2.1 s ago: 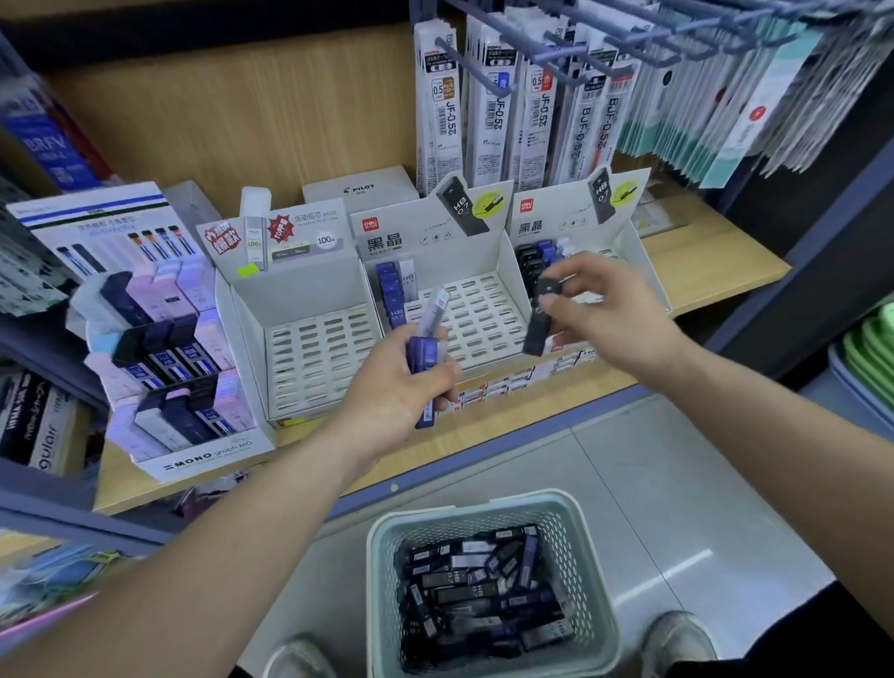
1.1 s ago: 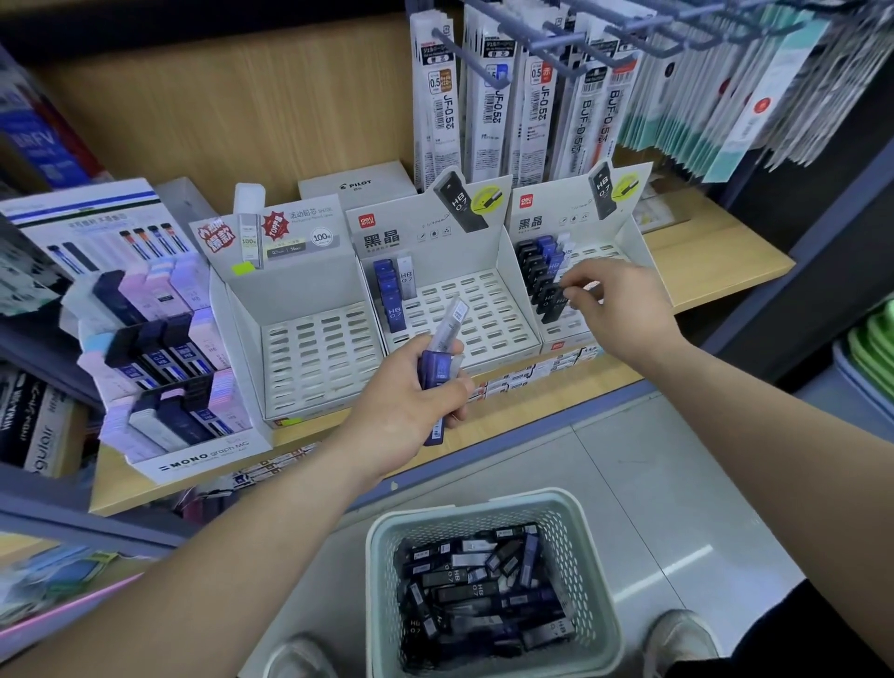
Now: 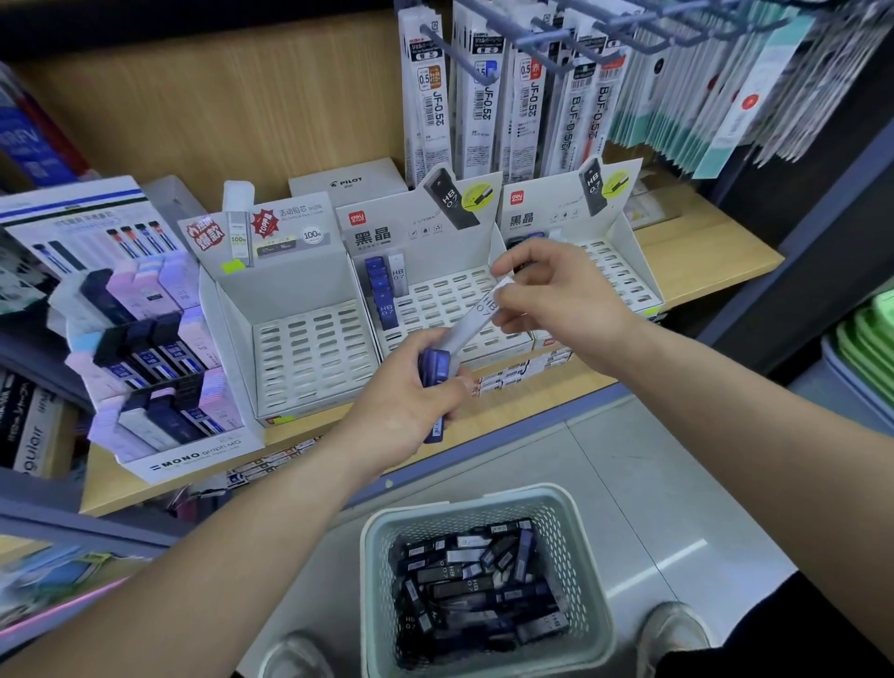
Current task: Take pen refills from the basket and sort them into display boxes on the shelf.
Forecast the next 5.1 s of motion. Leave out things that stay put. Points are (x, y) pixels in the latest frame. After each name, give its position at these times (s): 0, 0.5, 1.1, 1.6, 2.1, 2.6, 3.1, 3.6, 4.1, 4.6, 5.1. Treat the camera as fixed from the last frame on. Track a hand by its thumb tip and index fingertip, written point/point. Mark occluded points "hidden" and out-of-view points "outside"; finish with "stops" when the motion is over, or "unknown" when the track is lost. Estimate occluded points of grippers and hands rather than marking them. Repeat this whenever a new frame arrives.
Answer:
translucent white refill case: (476, 316) (468, 292) (415, 283) (400, 281) stops
translucent white refill case: hidden hidden hidden hidden hidden (429, 334) (520, 305) (576, 254) (564, 258) hidden hidden
bunch of blue refill cases: (434, 387) (404, 386) (341, 379) (311, 377) (347, 374) (384, 375) (420, 361) (473, 327) (468, 329) (446, 330) (440, 337)
left hand: (473, 375)/(462, 334) (443, 374)/(437, 352) (372, 365)/(374, 350) (344, 360)/(344, 341) (385, 361)/(376, 332) (419, 367)/(415, 348) (454, 357)/(454, 342) (504, 323)/(502, 311) (503, 324)/(499, 312) (499, 325)/(478, 310) (494, 325)/(473, 317)
right hand: (499, 296)/(496, 279) (491, 262)/(492, 240) (427, 270)/(420, 265) (398, 268)/(387, 247) (359, 338)/(375, 343) (448, 311)/(429, 301) (535, 277)/(539, 270) (592, 245)/(592, 240) (576, 243)/(567, 241) (480, 291)/(475, 292) (468, 307)/(471, 313)

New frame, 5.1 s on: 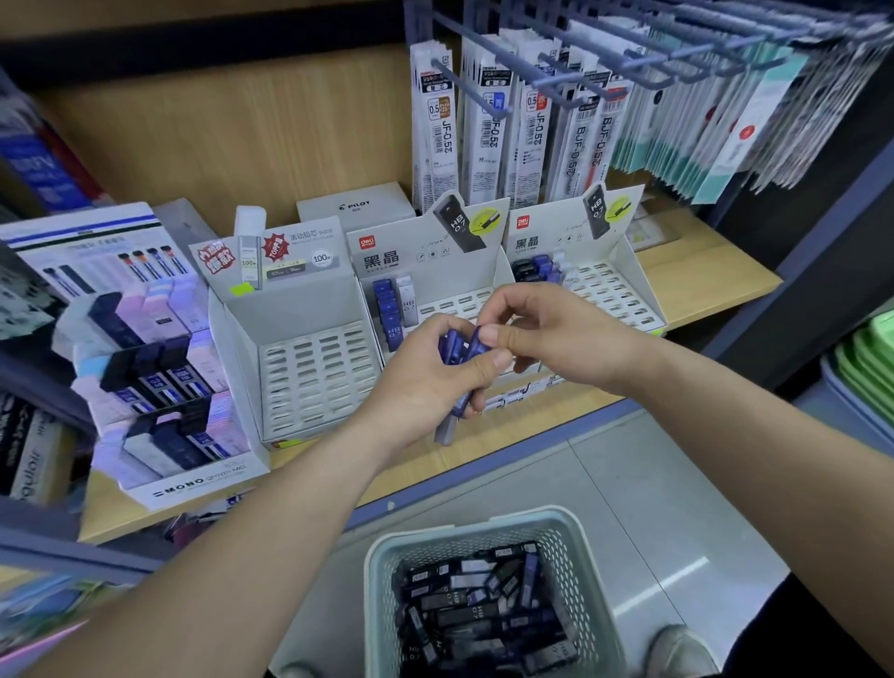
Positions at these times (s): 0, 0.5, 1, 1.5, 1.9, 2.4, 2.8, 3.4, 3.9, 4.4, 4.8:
blue refill case: (475, 350) (503, 318) (484, 302) (404, 342) (401, 340) (574, 267) (566, 282) (554, 292) (557, 283) stops
translucent white refill case: (447, 426) (435, 422) (407, 431) (323, 444) (316, 447) (442, 400) (468, 381) (455, 375) (452, 358) (504, 337) (600, 279)
bunch of blue refill cases: (451, 362) (444, 352) (411, 366) (315, 384) (307, 385) (435, 341) (455, 325) (438, 322) (423, 310) (452, 326) (476, 344)
left hand: (506, 351)/(484, 342) (492, 333)/(482, 339) (450, 363)/(448, 359) (349, 376)/(351, 375) (340, 378)/(343, 376) (461, 338)/(467, 337) (485, 320)/(486, 323) (469, 315)/(470, 317) (459, 297)/(453, 302) (490, 329)/(486, 322) (499, 347)/(508, 332)
right hand: (479, 332)/(482, 338) (516, 299)/(521, 298) (496, 283)/(502, 267) (420, 331)/(415, 326) (414, 330)/(404, 326) (585, 247)/(580, 238) (585, 272)/(580, 268) (568, 283)/(554, 281) (454, 372)/(471, 353) (510, 358)/(496, 287) (609, 261)/(607, 246)

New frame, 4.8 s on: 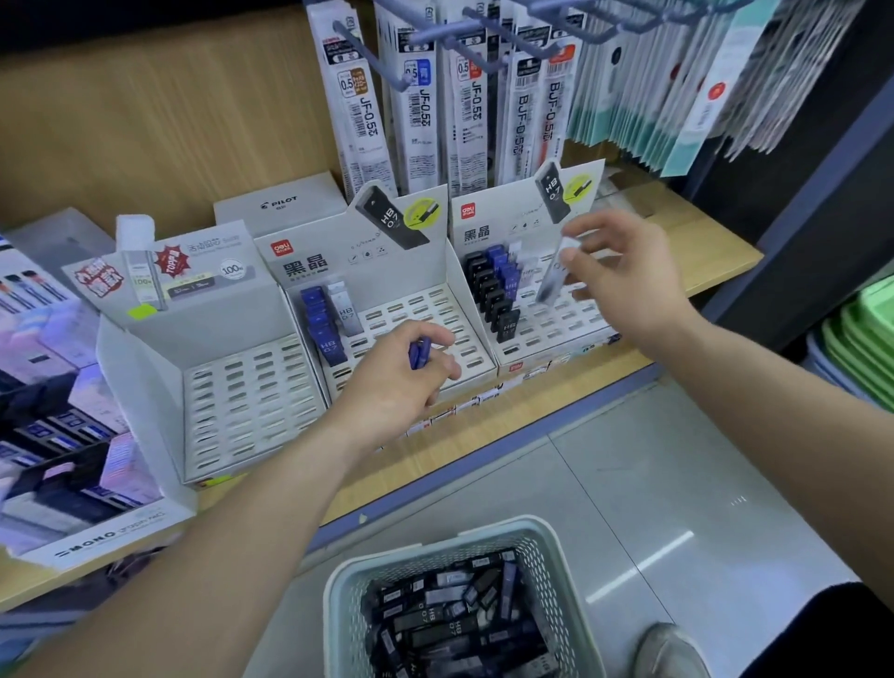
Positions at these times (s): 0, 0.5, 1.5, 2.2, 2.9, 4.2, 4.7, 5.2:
translucent white refill case: (556, 273) (533, 276) hidden hidden hidden hidden hidden hidden
blue refill case: hidden hidden (438, 329) (448, 327) (534, 278) hidden hidden hidden
blue refill case: hidden hidden (401, 358) (386, 354) (428, 383) (472, 315) (531, 300) (523, 302)
left hand: (445, 357)/(454, 340) (423, 346)/(437, 330) (433, 345)/(445, 336) (432, 345)/(431, 342) (452, 365)/(456, 341) (462, 347)/(461, 329) (458, 388)/(443, 352) (455, 384)/(440, 348)
right hand: (564, 251)/(561, 234) (550, 265)/(538, 261) (450, 303)/(445, 314) (457, 299)/(462, 290) (552, 268)/(554, 255) (484, 288)/(475, 273) (544, 292)/(534, 284) (532, 299)/(520, 283)

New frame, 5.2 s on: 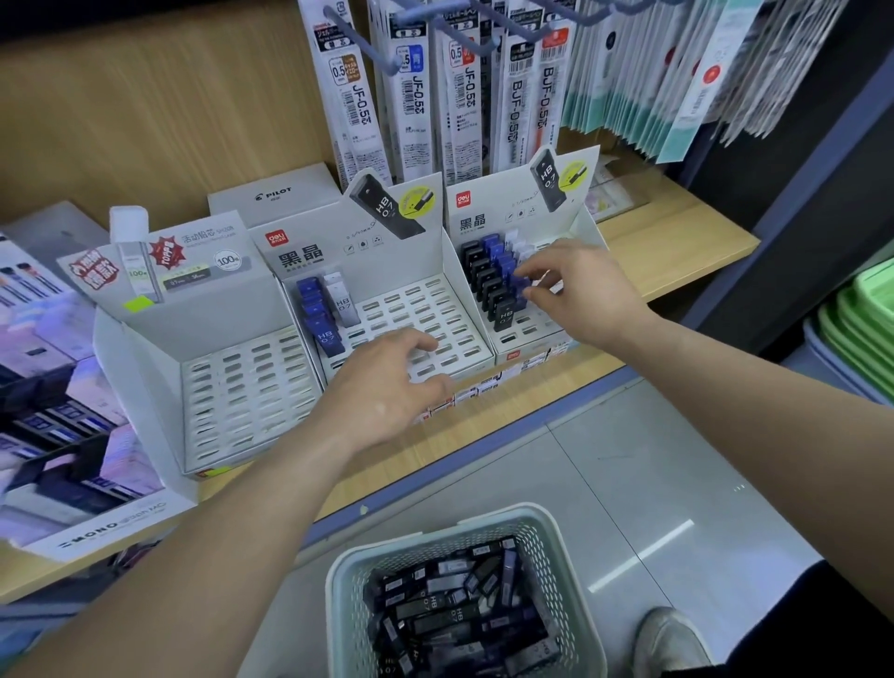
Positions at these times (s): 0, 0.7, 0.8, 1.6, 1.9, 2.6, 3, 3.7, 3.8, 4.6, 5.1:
pale green plastic basket: (461, 604) (461, 604) (461, 604) (443, 607) (443, 607) (442, 618) (442, 620) (443, 622) (445, 622) (455, 642) (455, 642)
bunch of mixed refill cases: hidden hidden hidden hidden hidden hidden hidden (465, 637) (462, 628) (429, 590) (441, 579)
left hand: (452, 373)/(437, 338) (446, 635)/(437, 590) (454, 654)/(444, 596) (487, 668)/(456, 583) (489, 664)/(463, 594) (481, 669)/(461, 603) outside/(464, 618) (474, 651)/(461, 622) (469, 641)/(455, 614) (439, 555)/(443, 578) (439, 543)/(448, 553)
right hand: (528, 287)/(516, 272) (563, 544)/(574, 506) (567, 578)/(581, 536) (536, 545)/(546, 537) (537, 546)/(549, 539) (534, 549)/(550, 548) (534, 549)/(549, 547) (539, 549)/(551, 547) (538, 549)/(550, 547) (448, 600)/(449, 595) (452, 614)/(450, 642)

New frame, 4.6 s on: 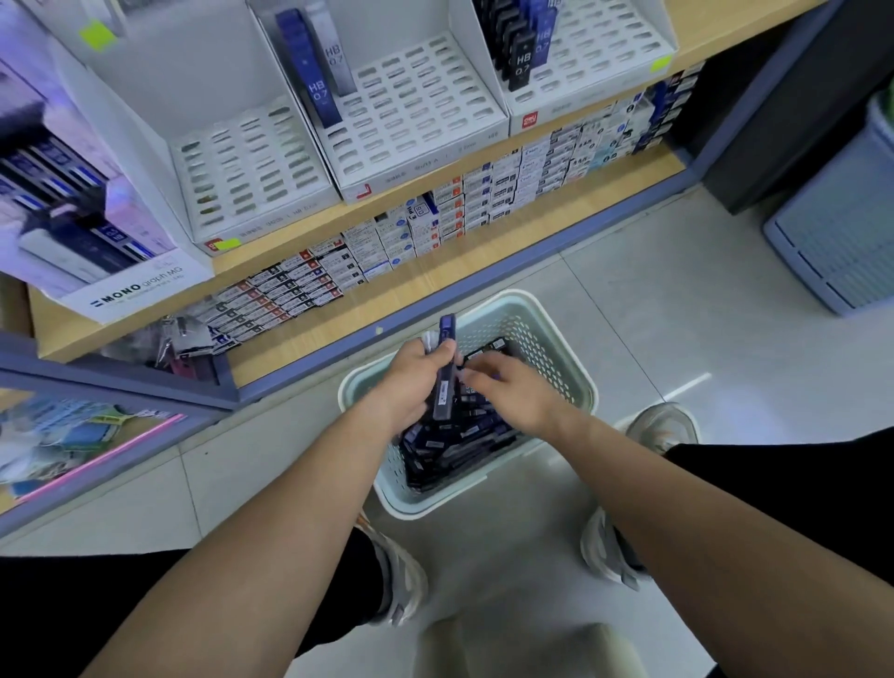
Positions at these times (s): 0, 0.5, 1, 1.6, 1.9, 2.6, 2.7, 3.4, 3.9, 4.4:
bunch of mixed refill cases: (443, 369) (454, 359) (461, 361) (452, 341) (457, 341) (469, 345) (466, 347) (372, 404) (364, 403) (364, 401)
left hand: (452, 342)/(455, 358) (451, 334)/(460, 341) (463, 341)/(476, 349) (446, 317)/(454, 321) (453, 322)/(460, 324) (477, 343)/(476, 335) (476, 345)/(479, 338) (384, 409)/(383, 392) (374, 403)/(367, 392) (374, 398)/(368, 390)
right hand: (461, 372)/(461, 374) (464, 383)/(463, 404) (472, 378)/(488, 371) (461, 394)/(463, 373) (453, 394)/(454, 386) (472, 366)/(474, 365) (470, 365)/(474, 363) (430, 452)/(428, 420) (452, 450)/(454, 437) (456, 464)/(454, 441)

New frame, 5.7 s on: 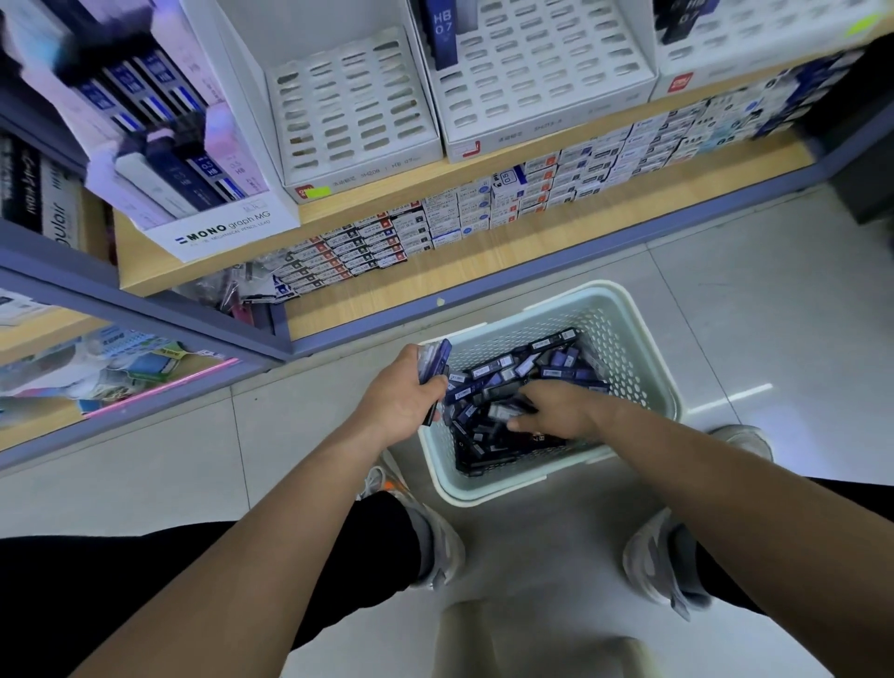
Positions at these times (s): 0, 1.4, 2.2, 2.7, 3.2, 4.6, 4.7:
bunch of mixed refill cases: (433, 373) (492, 363) (482, 361) (481, 354) (479, 317) (479, 167) (486, 163)
handful of clear and blue refill cases: (511, 411) (555, 354) (539, 362) (537, 363) (534, 336) hidden hidden
translucent white refill case: hidden (577, 352) (563, 354) (562, 349) (579, 322) (594, 102) (601, 105)
left hand: (445, 372)/(438, 364) (527, 316)/(515, 330) (527, 335)/(516, 338) (524, 342)/(511, 341) (542, 307)/(507, 290) (548, 141)/(504, 112) (556, 140)/(509, 111)
right hand: (507, 422)/(514, 415) (535, 344)/(518, 349) (526, 364)/(514, 361) (524, 362)/(521, 360) (529, 331)/(529, 328) (662, 74)/(642, 85) (640, 102)/(646, 76)

